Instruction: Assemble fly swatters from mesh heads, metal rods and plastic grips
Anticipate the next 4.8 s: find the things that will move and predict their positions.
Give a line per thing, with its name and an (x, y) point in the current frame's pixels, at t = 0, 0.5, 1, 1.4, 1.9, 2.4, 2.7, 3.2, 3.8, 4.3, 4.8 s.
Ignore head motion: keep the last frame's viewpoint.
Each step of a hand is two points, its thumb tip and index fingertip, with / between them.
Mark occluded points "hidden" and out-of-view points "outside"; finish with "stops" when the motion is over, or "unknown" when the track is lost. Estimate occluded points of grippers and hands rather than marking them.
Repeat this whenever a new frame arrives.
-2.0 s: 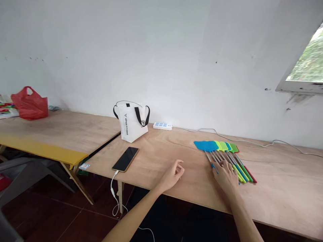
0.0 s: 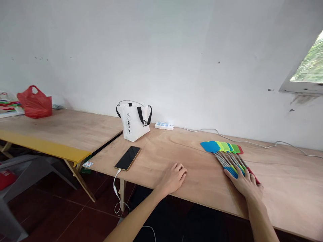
bunch of blue mesh swatter heads: (210, 146) (208, 147) (208, 147) (216, 146) (218, 146) (221, 146) (221, 146) (220, 146) stops
bunch of metal rods with blue grips: (227, 166) (226, 169) (228, 171) (231, 170) (232, 169) (232, 170) (233, 170) (233, 171) (234, 172) (233, 173) (229, 160)
bunch of lime and blue mesh swatter heads: (224, 147) (224, 146) (223, 146) (227, 146) (229, 145) (230, 146) (229, 145) (226, 139) (221, 131) (219, 123) (223, 118)
bunch of metal rods with lime and blue grips: (238, 166) (238, 170) (232, 163) (233, 159) (234, 158) hidden hidden hidden hidden hidden (241, 154)
bunch of lime, green and red mesh swatter heads: (236, 149) (238, 150) (231, 147) (232, 148) (232, 147) (232, 149) (232, 147) (229, 144) (226, 138) (224, 134) (228, 131)
bunch of metal rods with lime, green and red grips: (249, 169) (246, 165) (248, 169) (249, 173) (253, 175) (250, 174) (249, 171) (247, 168) (245, 163) (241, 156) (245, 154)
left hand: (185, 174)/(187, 176) (185, 175)/(188, 176) (186, 175)/(188, 175) (186, 174)/(188, 175) (186, 174)/(187, 176) (185, 175)/(187, 176) (186, 173)/(186, 168) (187, 173)/(186, 165) (184, 174)/(185, 165) (181, 180)/(184, 169) (183, 173)/(185, 165)
right hand: (226, 169)/(236, 166) (233, 155)/(242, 156) (215, 159)/(224, 152) (222, 157)/(224, 153) stops

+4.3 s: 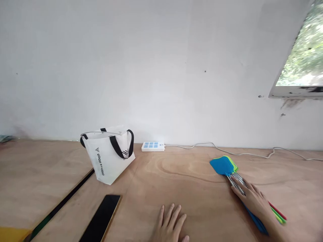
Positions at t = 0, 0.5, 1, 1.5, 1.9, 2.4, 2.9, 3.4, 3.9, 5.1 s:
bunch of blue mesh swatter heads: (222, 165) (222, 167) (220, 166) (217, 164) (200, 160) (199, 167) (190, 181) (164, 196) outside outside
bunch of metal rods with blue grips: (247, 204) (239, 186) (236, 188) (236, 191) (224, 188) (190, 217) (187, 233) (188, 231) (192, 241) (191, 236)
bunch of lime and blue mesh swatter heads: (233, 164) (252, 178) (273, 223) (251, 232) stops
bunch of metal rods with lime and blue grips: hidden (284, 227) outside outside stops
bunch of lime, green and red mesh swatter heads: (235, 167) (242, 171) (247, 183) (241, 183) stops
bunch of metal rods with lime, green and red grips: (270, 206) (284, 216) (298, 241) (289, 237) stops
left hand: (186, 239)/(187, 215) (189, 238)/(189, 217) (187, 236)/(188, 219) (188, 238)/(188, 220) (189, 238)/(187, 215) (182, 234)/(178, 204) (170, 230)/(174, 203) (136, 225)/(165, 204) outside/(179, 214) unknown
right hand: (235, 188)/(233, 177) (233, 187)/(233, 186) (233, 188)/(235, 182) (231, 182)/(233, 179) (219, 184)/(216, 180) (187, 203)/(184, 197) (181, 203)/(175, 199) (173, 216)/(176, 223) (182, 233)/(174, 227) (202, 198)/(200, 184)

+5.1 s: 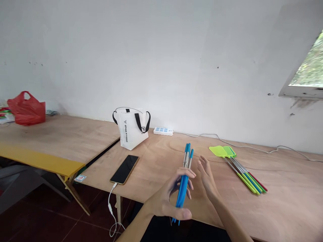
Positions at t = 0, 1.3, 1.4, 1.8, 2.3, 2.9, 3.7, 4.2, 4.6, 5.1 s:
bunch of blue mesh swatter heads: (182, 196) (203, 216) (201, 213) (198, 208) (197, 213) (189, 205) (193, 207) (192, 203) (194, 206) (190, 195)
bunch of metal rods with blue grips: (188, 158) (195, 161) (197, 161) (194, 158) (197, 161) (202, 159) (200, 161) (198, 159) (195, 156) (188, 154)
left hand: (192, 221)/(194, 179) outside/(215, 207) outside/(215, 207) outside/(211, 203) outside/(209, 207) outside/(197, 189) outside/(202, 190) outside/(206, 192) outside/(209, 196) (199, 224)/(201, 188)
right hand: (199, 161)/(199, 156) (193, 151)/(191, 155) (194, 150)/(192, 155) (193, 149)/(189, 157) (193, 145)/(192, 149) (208, 136)/(201, 142) (203, 139)/(201, 146) (197, 146)/(196, 152) (195, 149)/(191, 156) (187, 147)/(185, 155)

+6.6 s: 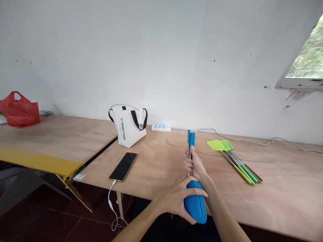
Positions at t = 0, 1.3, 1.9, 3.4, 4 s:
bunch of blue mesh swatter heads: (195, 203) (159, 141) (161, 134) (159, 137) (159, 137)
bunch of metal rods with blue grips: (191, 149) (196, 153) (193, 149) (180, 172) (178, 151)
left hand: (197, 237)/(210, 207) (158, 149)/(164, 142) (158, 140)/(166, 136) (176, 163)/(188, 162) (176, 156)/(175, 150)
right hand: (193, 143)/(190, 153) (193, 154)/(196, 161) (189, 155)/(194, 164) (193, 165)/(190, 166) (222, 154)/(223, 151)

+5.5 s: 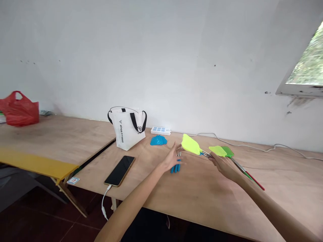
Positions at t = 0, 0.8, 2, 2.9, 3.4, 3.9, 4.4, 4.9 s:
bunch of lime and blue mesh swatter heads: (191, 145) (175, 172) hidden (161, 147) stops
bunch of metal rods with lime and blue grips: (215, 161) (201, 177) (247, 156) (216, 160) (218, 165) (220, 164) (218, 162) (207, 164)
left hand: (178, 143)/(186, 148) (169, 160)/(184, 157) unknown
right hand: (211, 159)/(211, 162) (192, 175)/(185, 173) (242, 154)/(240, 159) (205, 160)/(206, 165) (205, 157)/(205, 160) (204, 158)/(205, 159) (206, 160)/(207, 159) (203, 162)/(203, 159)

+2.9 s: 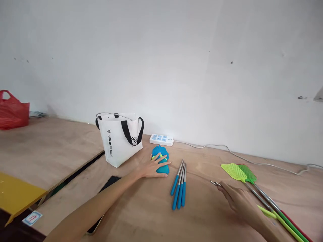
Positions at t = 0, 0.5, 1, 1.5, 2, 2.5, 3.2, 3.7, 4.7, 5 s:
bunch of metal rods with lime and blue grips: (243, 199) (243, 201) (248, 202) (245, 200) (230, 204) (197, 208) outside stops
bunch of lime, green and red mesh swatter heads: (238, 173) (238, 173) (238, 173) (238, 173) (238, 173) (238, 173) (236, 165) (193, 240) outside outside
bunch of metal rods with lime, green and red grips: (278, 213) (278, 213) (278, 213) (278, 213) (278, 213) (278, 213) (278, 219) outside outside outside
left hand: (168, 177)/(171, 162) (163, 152)/(156, 144) (168, 152)/(159, 144) (168, 148)/(169, 142) (184, 171)/(181, 180) (193, 202)/(186, 182) (190, 182)/(189, 177) (190, 235)/(216, 216) outside unknown
right hand: (221, 189)/(221, 195) (217, 180)/(217, 182) (217, 182)/(217, 181) (220, 184)/(220, 182) (216, 187)/(215, 182) (235, 183)/(235, 175) (253, 193)/(244, 188) outside/(208, 237) outside outside

